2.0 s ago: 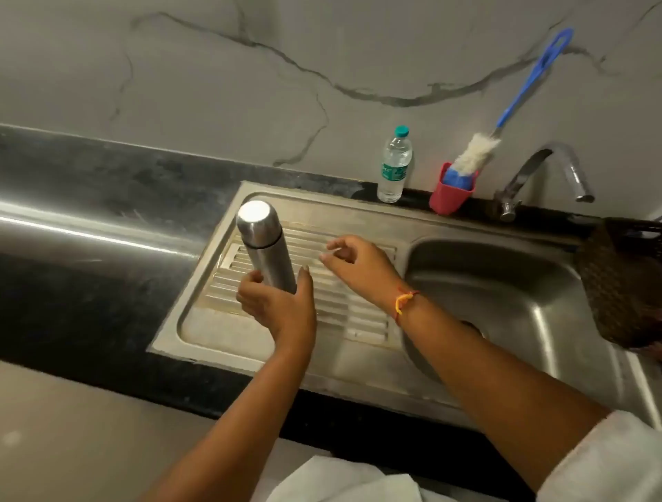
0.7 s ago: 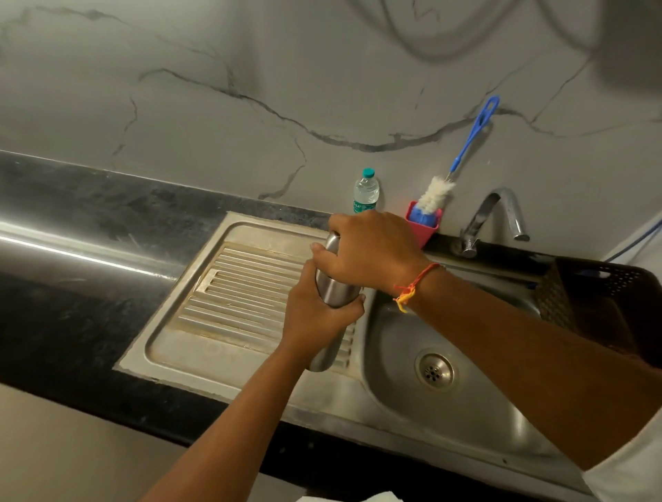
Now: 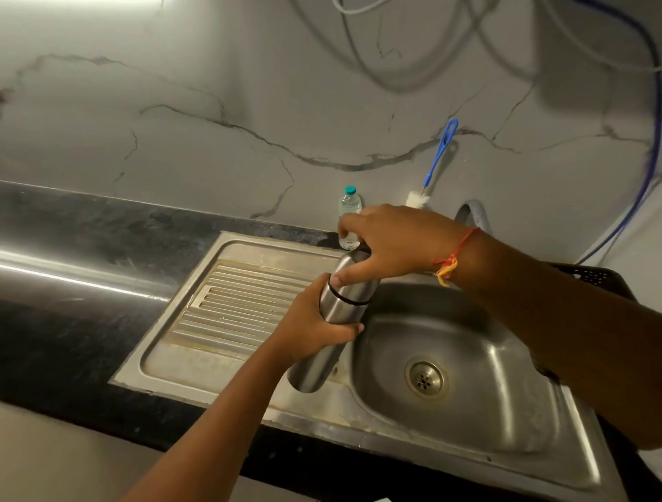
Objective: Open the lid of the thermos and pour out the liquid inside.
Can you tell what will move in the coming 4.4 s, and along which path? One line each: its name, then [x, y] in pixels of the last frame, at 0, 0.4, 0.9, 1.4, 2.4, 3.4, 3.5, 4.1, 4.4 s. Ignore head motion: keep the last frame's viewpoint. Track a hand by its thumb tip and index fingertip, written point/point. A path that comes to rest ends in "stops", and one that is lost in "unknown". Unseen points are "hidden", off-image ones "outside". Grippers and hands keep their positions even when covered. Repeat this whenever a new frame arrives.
stainless steel thermos body: [324, 344] [318, 340] [311, 339] [264, 330] [231, 330] stops
steel cup-shaped thermos lid: [355, 277] [347, 277] [341, 269] [327, 271] [292, 325] [273, 322] stops
black thermos stopper: hidden hidden hidden [270, 269] [235, 277] [235, 270] [237, 270] [242, 274] [250, 270]
left hand: [362, 329]/[351, 280] [353, 328]/[343, 281] [341, 329]/[332, 284] [292, 316]/[274, 285] [256, 318]/[237, 290] [264, 324]/[250, 287] [261, 325]/[250, 288] [260, 324]/[256, 282] [265, 323]/[255, 280]
right hand: [334, 277]/[345, 246] [345, 294]/[335, 280] [336, 282]/[321, 251] [310, 287]/[314, 253] [279, 310]/[282, 297] [211, 273]/[245, 272] [214, 277]/[242, 272] [231, 290]/[221, 261] [223, 278]/[264, 273]

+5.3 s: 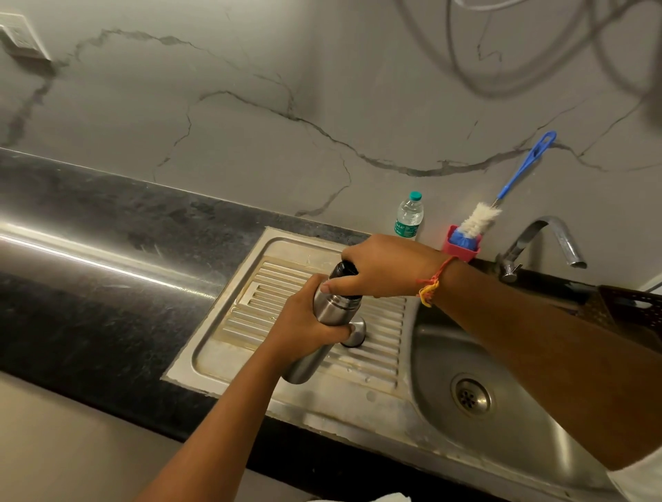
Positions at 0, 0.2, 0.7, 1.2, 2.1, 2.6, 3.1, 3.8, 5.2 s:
stainless steel thermos body: [319, 335] [313, 337] [313, 337] [294, 327] [281, 324] [284, 325] [367, 317] [564, 400] [596, 415]
black thermos stopper: [344, 275] [344, 281] [342, 271] [342, 252] [314, 319] [319, 326] stops
left hand: [350, 330]/[342, 286] [346, 331]/[338, 287] [344, 328]/[333, 287] [321, 321]/[304, 286] [303, 320]/[285, 289] [311, 319]/[290, 284] [395, 312]/[374, 277] [499, 356]/[482, 345] [491, 389]/[473, 331]
right hand: [324, 288]/[343, 272] [346, 294]/[321, 277] [336, 290]/[316, 270] [333, 254]/[332, 243] [307, 336]/[308, 312] [310, 316]/[313, 299] [371, 327]/[369, 299] [550, 402]/[560, 373] [588, 436]/[592, 393]

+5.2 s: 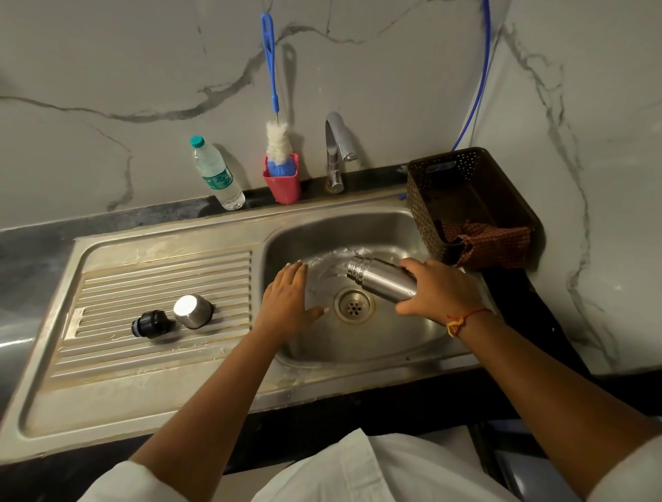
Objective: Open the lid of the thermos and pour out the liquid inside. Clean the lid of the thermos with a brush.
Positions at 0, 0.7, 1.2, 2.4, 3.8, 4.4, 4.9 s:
stainless steel thermos body: [405, 288] [407, 284] [411, 277] [402, 264] [245, 291] [72, 267] [86, 269]
left hand: [327, 306]/[301, 259] [332, 309]/[304, 264] [332, 301]/[307, 266] [328, 322]/[298, 276] [241, 320]/[208, 268] [98, 282]/[73, 263] [108, 279]/[87, 267]
right hand: [399, 310]/[403, 269] [400, 308]/[399, 265] [402, 300]/[396, 256] [396, 277]/[376, 250] [212, 280]/[228, 279] [127, 287]/[136, 273] [154, 314]/[162, 280]

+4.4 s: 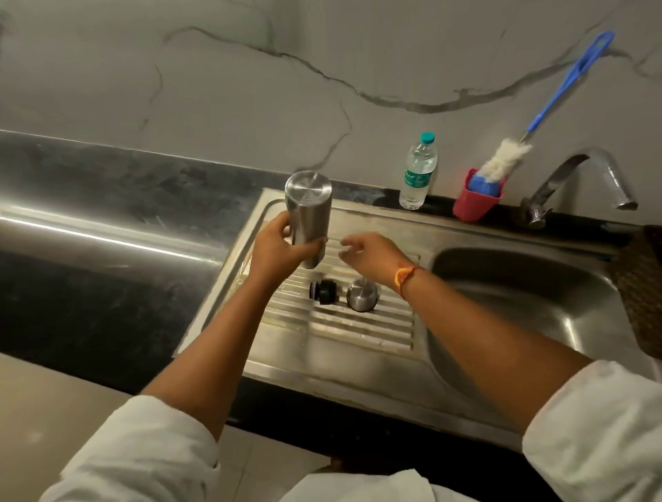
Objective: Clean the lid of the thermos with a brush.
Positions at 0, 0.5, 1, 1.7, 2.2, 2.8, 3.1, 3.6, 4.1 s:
steel cup-shaped thermos lid: [362, 295] [362, 295] [358, 294] [357, 295] [397, 276] [460, 281] [461, 272] [455, 262] [463, 258]
left hand: [323, 241]/[307, 217] [319, 240]/[301, 222] [327, 247]/[298, 226] [336, 309]/[314, 284] [401, 292]/[382, 274] [497, 278]/[470, 274] [499, 262]/[477, 266] [488, 256]/[467, 256] [496, 254]/[476, 250]
right hand: [341, 255]/[342, 243] [343, 286]/[350, 256] [348, 297]/[352, 262] [353, 303]/[353, 281] [410, 270]/[397, 276] [506, 244]/[504, 241] [538, 135]/[550, 133] [561, 73]/[556, 88] [548, 89]/[549, 94]

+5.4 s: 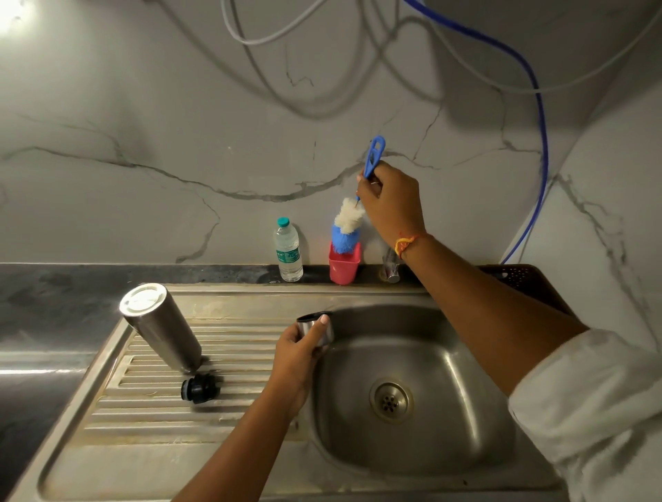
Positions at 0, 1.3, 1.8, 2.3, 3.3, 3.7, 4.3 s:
steel cup-shaped thermos lid: [316, 329] [309, 313] [250, 320] [232, 315] [247, 309] [247, 310] [240, 309]
blue and white bottle brush: [357, 203] [353, 324] [345, 334] [348, 338] [333, 352] [339, 346] [348, 338]
left hand: [324, 320]/[323, 324] [308, 305]/[315, 306] [229, 308]/[251, 310] [230, 301]/[244, 303] [242, 288]/[259, 296] [235, 289]/[261, 298] [235, 289]/[256, 295]
right hand: [362, 178]/[365, 187] [367, 369]/[359, 344] [373, 347]/[365, 332] [375, 345]/[361, 331] [356, 364]/[358, 373] [361, 359]/[366, 369] [368, 347]/[374, 354]

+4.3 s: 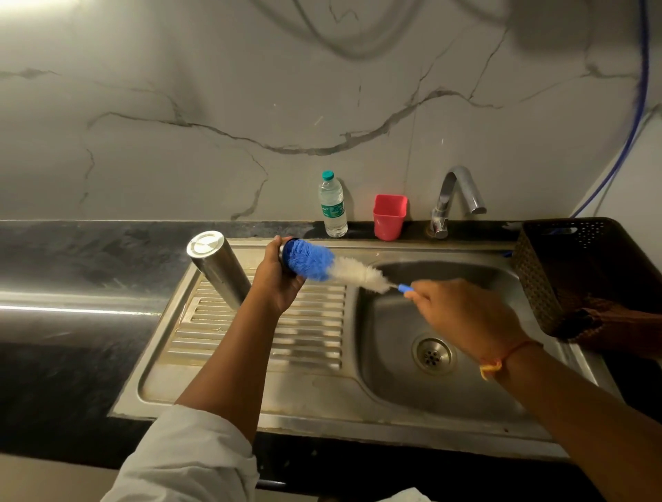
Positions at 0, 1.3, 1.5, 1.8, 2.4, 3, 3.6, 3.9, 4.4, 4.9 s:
steel cup-shaped thermos lid: [289, 257] [302, 257] [297, 246] [298, 263] [301, 259] [302, 254] [301, 242] [305, 241] [293, 225] [300, 223]
blue and white bottle brush: [391, 286] [373, 309] [358, 312] [390, 281] [386, 295] [379, 298] [375, 302] [377, 298] [371, 286] [380, 287]
left hand: [283, 237]/[302, 245] [299, 235]/[315, 246] [292, 229]/[314, 241] [298, 243]/[318, 257] [296, 238]/[314, 249] [294, 237]/[312, 247] [295, 231]/[308, 230] [296, 219]/[307, 231] [289, 218]/[302, 215] [297, 214]/[303, 216]
right hand: [410, 291]/[417, 300] [389, 312]/[391, 336] [383, 322]/[380, 349] [409, 286]/[419, 298] [405, 298]/[413, 304] [402, 301]/[398, 326] [394, 311]/[384, 336] [396, 305]/[388, 332] [391, 299]/[377, 320] [401, 301]/[386, 325]

